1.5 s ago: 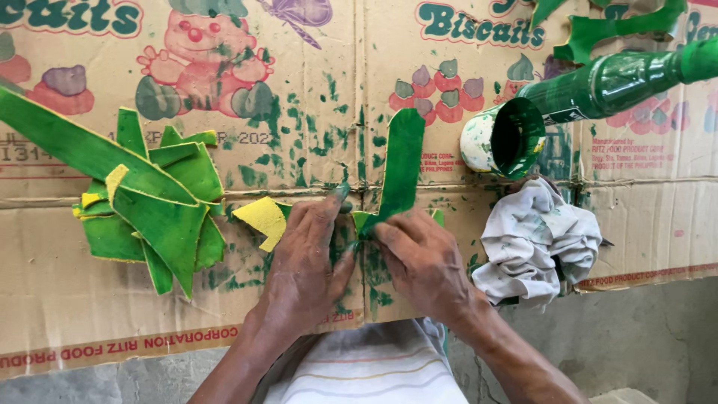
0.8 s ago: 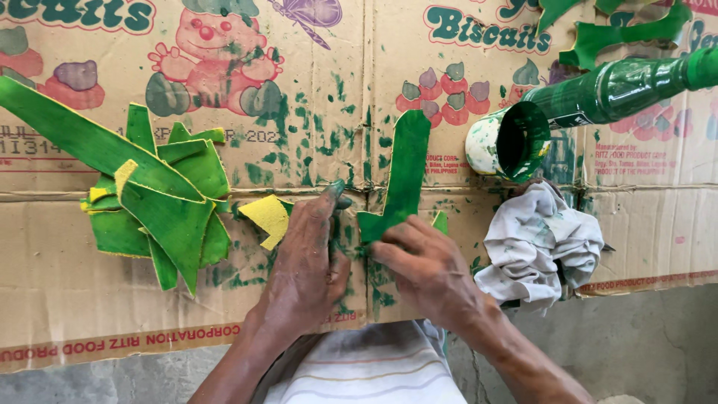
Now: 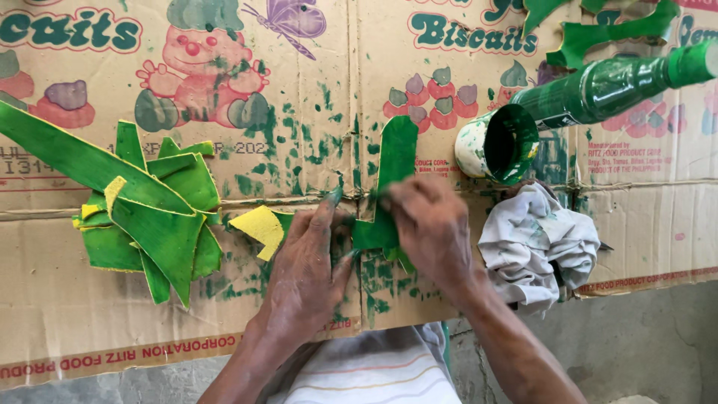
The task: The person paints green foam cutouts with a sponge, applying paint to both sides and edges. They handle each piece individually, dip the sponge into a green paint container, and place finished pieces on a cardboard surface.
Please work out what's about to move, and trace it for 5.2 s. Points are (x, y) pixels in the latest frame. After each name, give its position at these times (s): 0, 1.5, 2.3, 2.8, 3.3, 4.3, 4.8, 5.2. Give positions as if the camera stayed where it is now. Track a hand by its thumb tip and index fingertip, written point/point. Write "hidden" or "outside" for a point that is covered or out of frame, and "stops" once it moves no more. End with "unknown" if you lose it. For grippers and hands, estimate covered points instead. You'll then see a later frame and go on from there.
L-shaped green foam cutout: (389, 185) (392, 207) (385, 211) (382, 210) (381, 204) (373, 200) stops
small green paint-soaked sponge: (385, 202) (409, 238) (429, 212) (416, 225) (402, 258) (456, 213) (421, 260) (424, 196)
left hand: (347, 260)/(331, 192) (343, 262)/(340, 198) (348, 261)/(353, 218) (347, 261)/(350, 218) (349, 259)/(351, 217) (361, 273)/(355, 228) (346, 261)/(348, 216) (346, 262)/(345, 214)
right hand: (389, 201)/(387, 193) (420, 247)/(415, 238) (432, 223)/(435, 214) (423, 234)/(426, 226) (422, 265)/(414, 255) (457, 221)/(465, 214) (432, 271)/(433, 259) (430, 202)/(436, 193)

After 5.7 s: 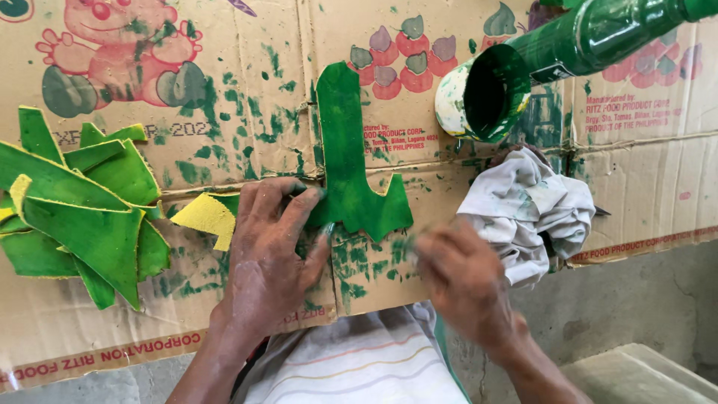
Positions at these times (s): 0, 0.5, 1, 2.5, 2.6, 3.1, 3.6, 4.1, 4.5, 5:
L-shaped green foam cutout: (347, 172) (345, 172) (347, 175) (419, 144) (470, 178) outside outside outside outside (668, 50)
small green paint-soaked sponge: (411, 244) (377, 248) (365, 241) (495, 307) (549, 344) outside outside (713, 325) (698, 319) (616, 285)
left hand: (322, 240)/(316, 190) (320, 240)/(315, 190) (320, 248)/(299, 176) (323, 224)/(342, 157) (346, 254)/(386, 192) (654, 230)/outside (618, 205)/(696, 129) (635, 155)/(689, 70) (628, 139)/(673, 69) (517, 246)/(567, 180)
right hand: (415, 258)/(412, 244) (391, 256)/(381, 240) (368, 252)/(366, 238) (489, 321)/(519, 307) (546, 354)/(586, 341) (712, 390)/outside (715, 354)/outside (704, 331)/outside (692, 327)/(717, 318) (615, 293)/(635, 279)

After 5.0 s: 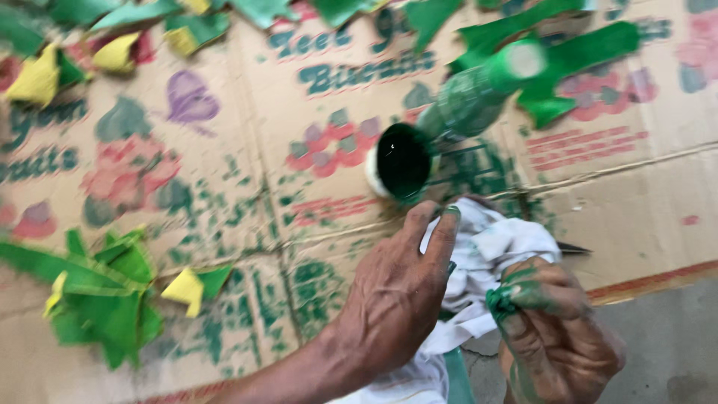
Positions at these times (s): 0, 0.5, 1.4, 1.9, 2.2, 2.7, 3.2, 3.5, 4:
small green foam cutout with yellow underside: (195, 287) (195, 287) (314, 270) (318, 265) (317, 258) (322, 256) (320, 250) stops
small green paint-soaked sponge: (501, 301) (328, 311) (339, 265) (350, 263) (344, 267) (393, 158) (382, 168) (337, 274) (307, 211)
left hand: (425, 278)/(445, 212) (253, 293)/(234, 248) (290, 283)/(280, 245) (283, 288)/(295, 257) (303, 282)/(295, 240) (304, 286)/(296, 238) (307, 290)/(294, 234) (302, 288)/(293, 235) (299, 285)/(286, 246)
right hand: (501, 310)/(518, 293) (339, 318)/(344, 293) (345, 270)/(343, 254) (355, 268)/(350, 256) (350, 276)/(348, 261) (397, 160)/(392, 152) (394, 185)/(393, 174) (342, 283)/(342, 276) (315, 217)/(314, 206)

